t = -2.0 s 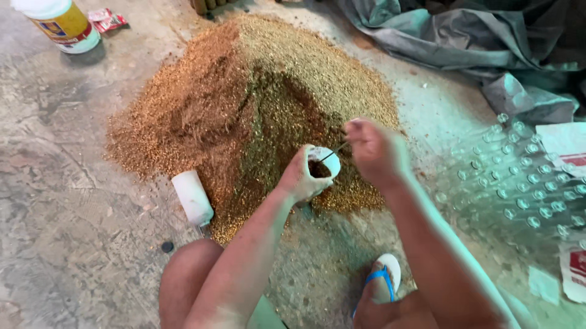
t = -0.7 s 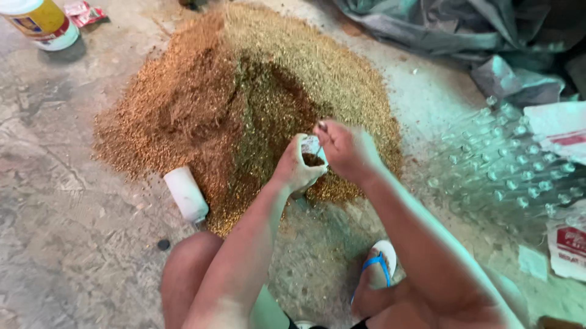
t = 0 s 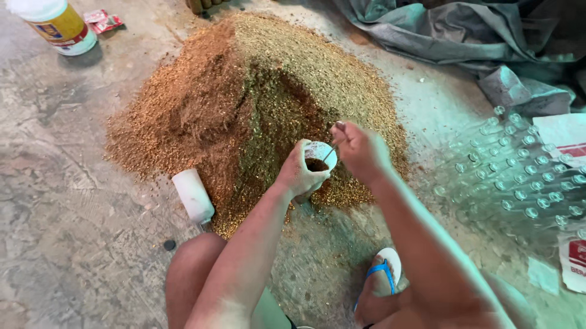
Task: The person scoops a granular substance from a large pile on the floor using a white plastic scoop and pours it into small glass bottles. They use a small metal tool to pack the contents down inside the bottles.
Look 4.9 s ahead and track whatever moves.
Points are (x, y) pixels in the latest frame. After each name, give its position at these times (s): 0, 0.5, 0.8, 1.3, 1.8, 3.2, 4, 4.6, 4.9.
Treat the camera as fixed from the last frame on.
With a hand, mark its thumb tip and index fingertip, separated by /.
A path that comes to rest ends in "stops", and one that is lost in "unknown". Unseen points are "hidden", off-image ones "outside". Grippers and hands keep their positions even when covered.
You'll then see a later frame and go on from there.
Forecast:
thin metal packing rod: (330, 154) (331, 150) (333, 148) (333, 148) (334, 147) hidden hidden hidden (326, 139)
left hand: (330, 176)/(312, 145) (331, 177)/(320, 149) (331, 178)/(315, 145) (334, 178)/(321, 149) (331, 178)/(316, 148) (334, 176)/(324, 152) (333, 179)/(323, 154) (336, 173)/(322, 146) (336, 176)/(318, 144)
right hand: (336, 132)/(333, 144) (322, 160)/(327, 168) (365, 118)/(355, 124) (327, 153)/(322, 159) (357, 117)/(352, 127) (321, 161)/(332, 166) (319, 158)/(324, 164) (320, 161)/(328, 168) (343, 107)/(338, 123)

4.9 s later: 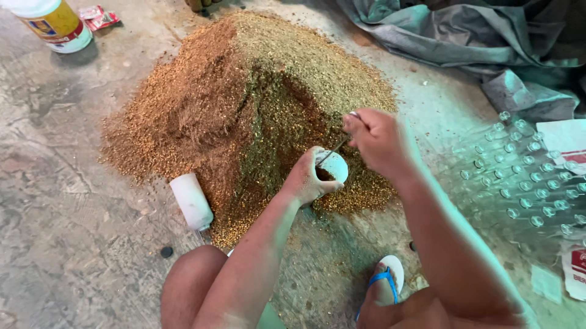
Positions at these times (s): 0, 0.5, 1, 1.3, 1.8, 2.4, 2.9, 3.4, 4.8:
thin metal packing rod: (334, 151) (330, 156) (327, 160) (334, 163) (335, 158) (334, 162) hidden hidden hidden
left hand: (342, 187)/(323, 152) (341, 189)/(331, 162) (336, 187)/(326, 161) (340, 188)/(326, 157) (341, 181)/(322, 148) (338, 181)/(323, 154) (342, 184)/(323, 154) (340, 184)/(324, 157) (343, 193)/(328, 159)
right hand: (354, 118)/(348, 134) (329, 162)/(331, 170) (330, 137)/(335, 155) (340, 138)/(345, 160) (347, 132)/(352, 156) (339, 136)/(338, 153) (338, 156)/(335, 169) (330, 152)/(334, 160) (332, 164)/(338, 172)

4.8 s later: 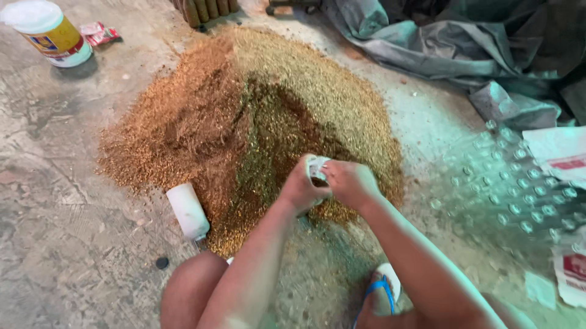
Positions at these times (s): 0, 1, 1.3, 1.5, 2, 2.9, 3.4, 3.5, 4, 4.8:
white plastic funnel scoop: (318, 172) (318, 175) (318, 175) (318, 173) (315, 174) (316, 174) (318, 175) (317, 175) (317, 176) (328, 156)
thin metal packing rod: hidden (326, 168) (326, 169) (328, 167) (329, 170) (332, 175) (397, 128) (405, 118) (342, 142) (342, 142)
left hand: (337, 199)/(321, 166) (335, 194)/(318, 165) (334, 189)/(315, 160) (334, 189)/(317, 163) (330, 191)/(314, 166) (332, 189)/(312, 160) (329, 191)/(313, 159) (328, 190)/(309, 157) (328, 189)/(305, 154) (309, 203)/(302, 197)
right hand: (325, 172)/(332, 179) (331, 143)/(337, 162) (328, 145)/(336, 164) (338, 144)/(330, 150) (322, 153)/(322, 162) (341, 156)/(333, 161) (461, 81)/(435, 95) (480, 70)/(462, 81) (346, 145)/(355, 130) (325, 156)/(343, 127)

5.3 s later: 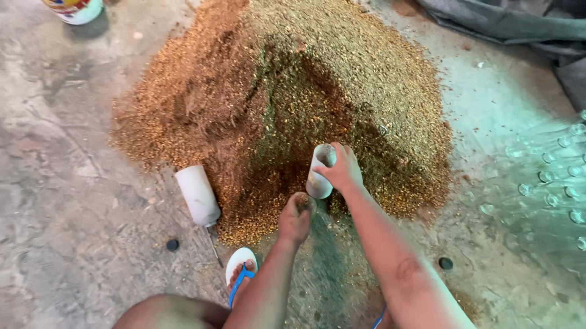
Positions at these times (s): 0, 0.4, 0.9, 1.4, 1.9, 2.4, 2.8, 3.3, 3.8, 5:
white plastic funnel scoop: (321, 171) (323, 185) (315, 180) stops
glass bottle filled with brown grain: (302, 205) (304, 193) (298, 204) (315, 204) (407, 210) (432, 236) (482, 270) (456, 265) (462, 265) (473, 272)
left hand: (312, 206)/(307, 195) (314, 195)/(304, 187) (305, 204)/(293, 195) (317, 193)/(306, 184) (426, 191)/(420, 187) (411, 201)/(395, 188) (452, 231)/(445, 226) (449, 249)/(447, 241) (458, 231)/(456, 236) (463, 239)/(462, 244)
right hand: (314, 168)/(331, 144) (317, 197)/(333, 165) (316, 180)/(333, 159) (312, 213)/(318, 189) (391, 224)/(397, 205) (419, 229)/(427, 231) (472, 270)/(477, 272) (435, 258)/(452, 259) (447, 264)/(464, 264) (458, 266)/(485, 260)

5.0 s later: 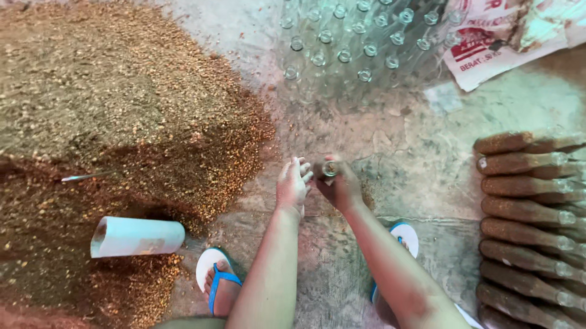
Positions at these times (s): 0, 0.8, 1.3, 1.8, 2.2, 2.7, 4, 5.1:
glass bottle filled with brown grain: (327, 172) (324, 176) (324, 176) (322, 174) (320, 173) (326, 172) (326, 235) (498, 140)
left hand: (294, 158)/(303, 157) (288, 159)/(296, 158) (282, 160)/(290, 159) (282, 162)/(290, 160) (282, 162)/(290, 161) (281, 165)/(290, 165) (347, 219)/(316, 177) (467, 156)/(464, 139)
right hand: (315, 178)/(325, 155) (314, 184)/(322, 161) (326, 167)/(325, 162) (310, 180)/(323, 163) (308, 174)/(323, 164) (319, 182)/(332, 164) (323, 184)/(327, 157) (491, 141)/(495, 133)

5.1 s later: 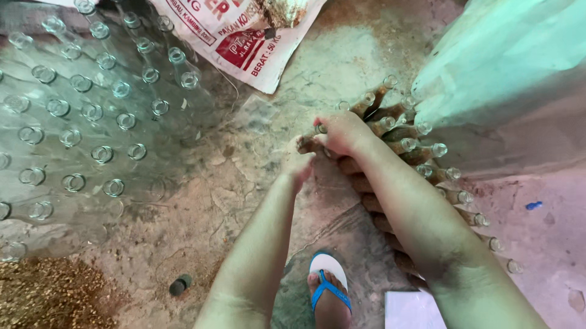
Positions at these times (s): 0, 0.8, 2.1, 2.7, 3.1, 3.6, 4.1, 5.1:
left hand: (315, 153)/(305, 136) (226, 163)/(222, 147) outside outside outside outside outside outside
right hand: (315, 138)/(316, 126) (214, 155)/(218, 143) outside outside outside outside outside outside

